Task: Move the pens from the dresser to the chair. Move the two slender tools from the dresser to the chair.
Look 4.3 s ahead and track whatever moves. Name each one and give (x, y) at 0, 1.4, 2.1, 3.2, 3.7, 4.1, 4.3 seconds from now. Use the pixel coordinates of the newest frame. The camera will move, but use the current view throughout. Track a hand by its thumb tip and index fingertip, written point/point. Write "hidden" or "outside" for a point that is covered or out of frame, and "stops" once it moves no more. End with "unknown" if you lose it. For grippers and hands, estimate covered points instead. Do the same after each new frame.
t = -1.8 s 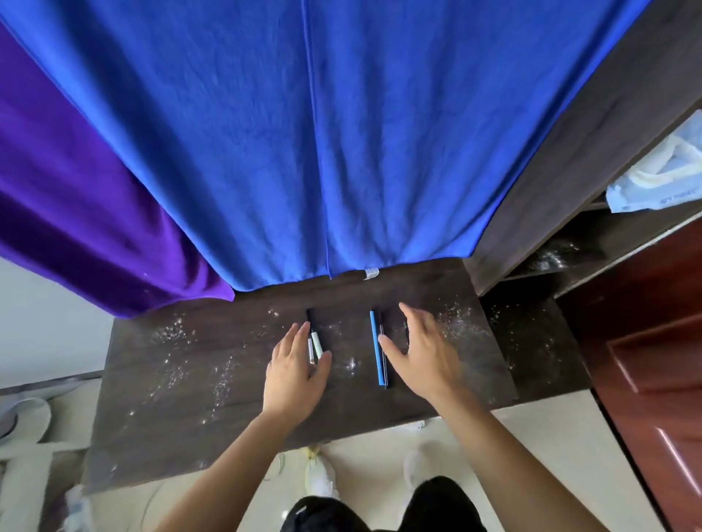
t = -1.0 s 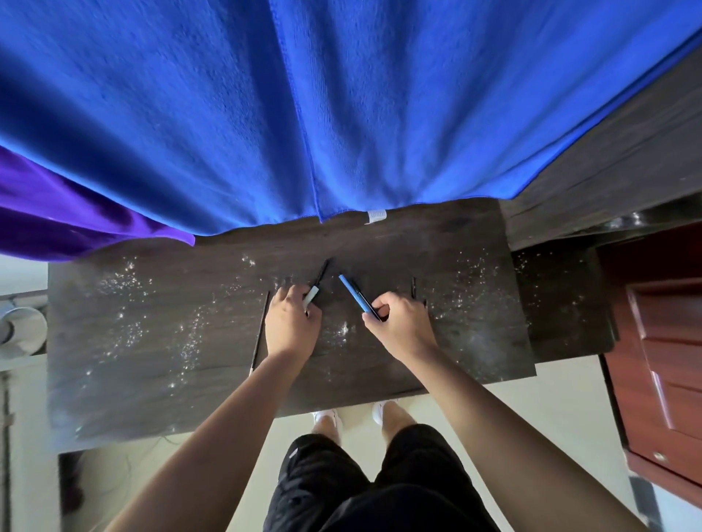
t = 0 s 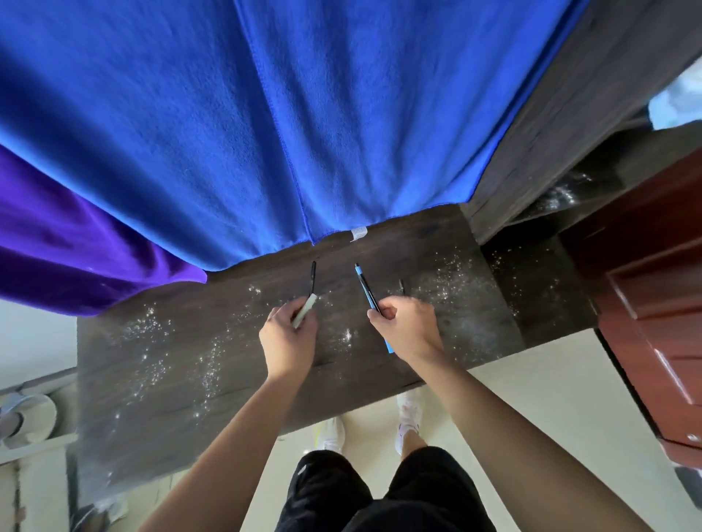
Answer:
black pen and pale green pen: (307, 304) hidden hidden outside outside stops
blue pen and black pen: (374, 307) hidden hidden outside outside stops
left hand: (308, 316)/(314, 302) outside outside outside outside unknown

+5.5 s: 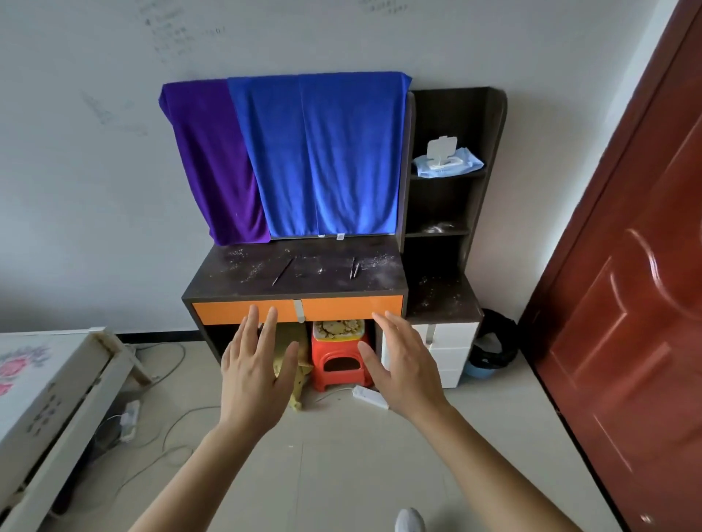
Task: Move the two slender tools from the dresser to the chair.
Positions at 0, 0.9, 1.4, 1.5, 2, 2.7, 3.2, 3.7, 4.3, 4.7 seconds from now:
thin black brush with silver tip: (283, 271) (283, 271) (283, 271) (283, 271) (294, 270) (312, 214) (386, 221) (501, 426) outside outside
slender black and rose-gold makeup tools: (354, 269) (354, 269) (354, 269) (354, 269) (338, 268) (351, 221) (404, 254) outside outside hidden
left hand: (294, 344)/(272, 311) (294, 217)/(284, 204) (286, 252)/(281, 248) (287, 259)/(279, 259) (291, 269)/(291, 271) (311, 218)/(309, 217) (380, 232)/(377, 232) (486, 437)/(482, 433) outside outside
right hand: (363, 342)/(375, 311) (337, 216)/(346, 204) (338, 253)/(358, 247) (344, 259)/(365, 256) (337, 268)/(340, 271) (347, 222)/(351, 225) (399, 256)/(399, 261) outside outside unknown

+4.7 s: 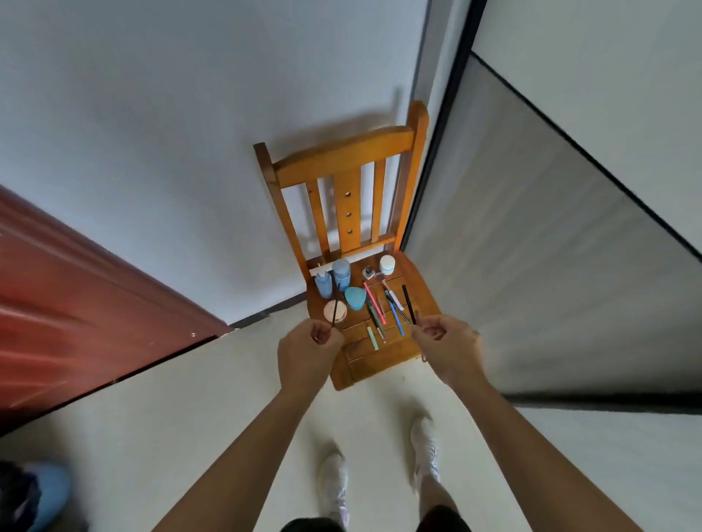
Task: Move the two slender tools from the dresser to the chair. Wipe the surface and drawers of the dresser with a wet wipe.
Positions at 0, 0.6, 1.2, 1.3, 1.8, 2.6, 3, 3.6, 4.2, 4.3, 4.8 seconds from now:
thin black brush with silver tip: (332, 325) (355, 341) (358, 330) (358, 330) hidden hidden hidden hidden hidden hidden hidden
slender black and rose-gold makeup tools: (414, 319) (390, 328) (386, 314) (386, 314) hidden hidden hidden hidden hidden hidden hidden
left hand: (335, 326)/(333, 333) (356, 345)/(355, 348) (336, 303)/(319, 297) (311, 279)/(294, 271) outside unknown
right hand: (411, 325)/(416, 329) (388, 328)/(389, 334) (383, 294)/(388, 287) (369, 264)/(372, 253) (18, 288)/outside unknown

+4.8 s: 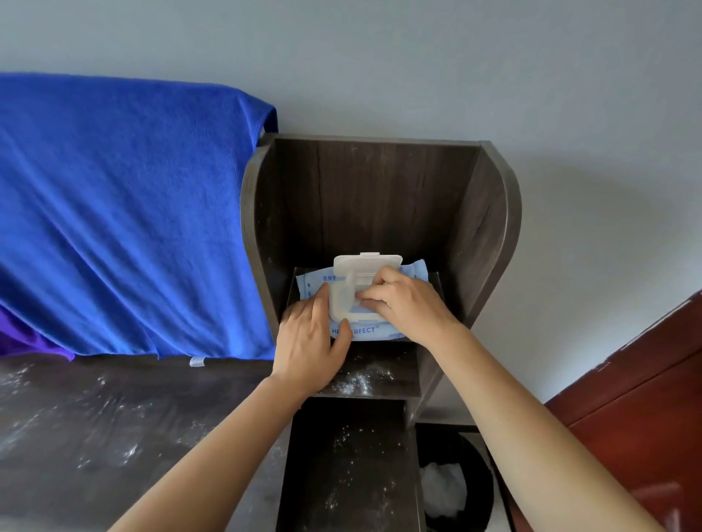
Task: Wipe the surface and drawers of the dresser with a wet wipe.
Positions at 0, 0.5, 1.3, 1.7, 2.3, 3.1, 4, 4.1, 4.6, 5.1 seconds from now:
white wet wipe: hidden hidden hidden hidden hidden (368, 303) (388, 274) (386, 272) (385, 271) (379, 256)
left hand: (344, 320)/(323, 293) (345, 321)/(329, 278) (345, 323)/(335, 297) (342, 328)/(334, 300) (342, 327)/(332, 298) (343, 327)/(333, 298) (345, 324)/(336, 294) (346, 323)/(337, 293) (360, 314)/(345, 288) (361, 312)/(349, 285)
right hand: (365, 300)/(356, 291) (363, 296)/(361, 291) (391, 299)/(387, 301) (364, 299)/(372, 309) (373, 299)/(387, 313) (376, 304)/(377, 300) (429, 245)/(416, 246) (420, 244)/(411, 243) (399, 259)/(400, 258) (419, 213)/(413, 210)

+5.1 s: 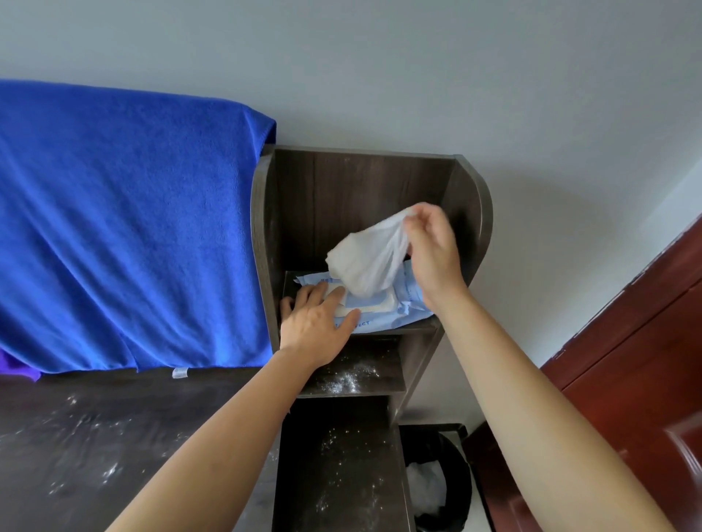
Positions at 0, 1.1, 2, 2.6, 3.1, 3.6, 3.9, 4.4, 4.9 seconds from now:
white wet wipe: (373, 255) (415, 224) (405, 234) (427, 194) (380, 273) (215, 436) (189, 470) (222, 508) (234, 410)
left hand: (354, 309)/(340, 285) (360, 293)/(346, 277) (378, 287)/(371, 291) (348, 292)/(326, 274) (299, 326)/(289, 310) (146, 443)/(130, 418) (118, 469)/(106, 441) (158, 499)/(148, 465) (161, 482)/(152, 452)
right hand: (407, 216)/(403, 212) (436, 146)/(433, 147) (424, 170)/(420, 170) (466, 128)/(463, 130) (396, 219)/(387, 220) (219, 383)/(221, 383) (237, 419)/(239, 410) (207, 514)/(243, 478) (216, 416)/(243, 385)

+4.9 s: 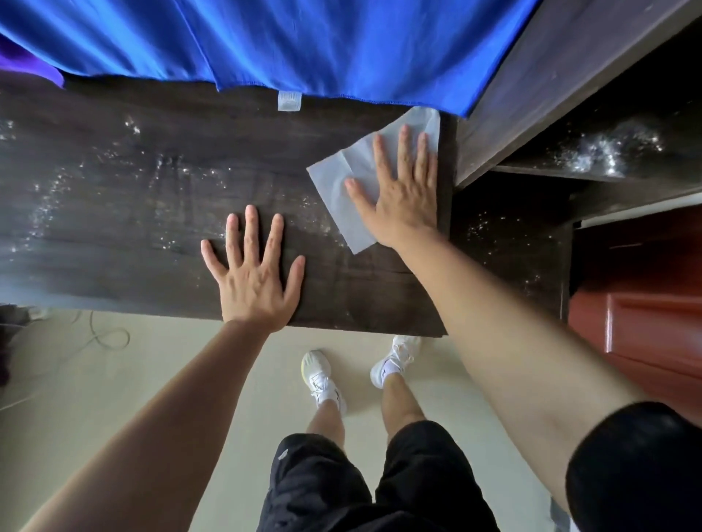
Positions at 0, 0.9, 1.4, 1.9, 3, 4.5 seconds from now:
white wet wipe: (375, 176) (370, 259) (357, 172) (399, 237) (306, 267) (309, 182)
left hand: (297, 257)/(273, 218) (293, 259)/(273, 219) (288, 258)/(271, 218) (294, 256)/(275, 219) (195, 244)/(175, 209) (210, 247)/(177, 207)
right hand: (353, 182)/(384, 138) (346, 285)/(368, 234) (330, 186)/(361, 142) (377, 245)/(416, 206) (286, 283)/(309, 243) (287, 196)/(314, 147)

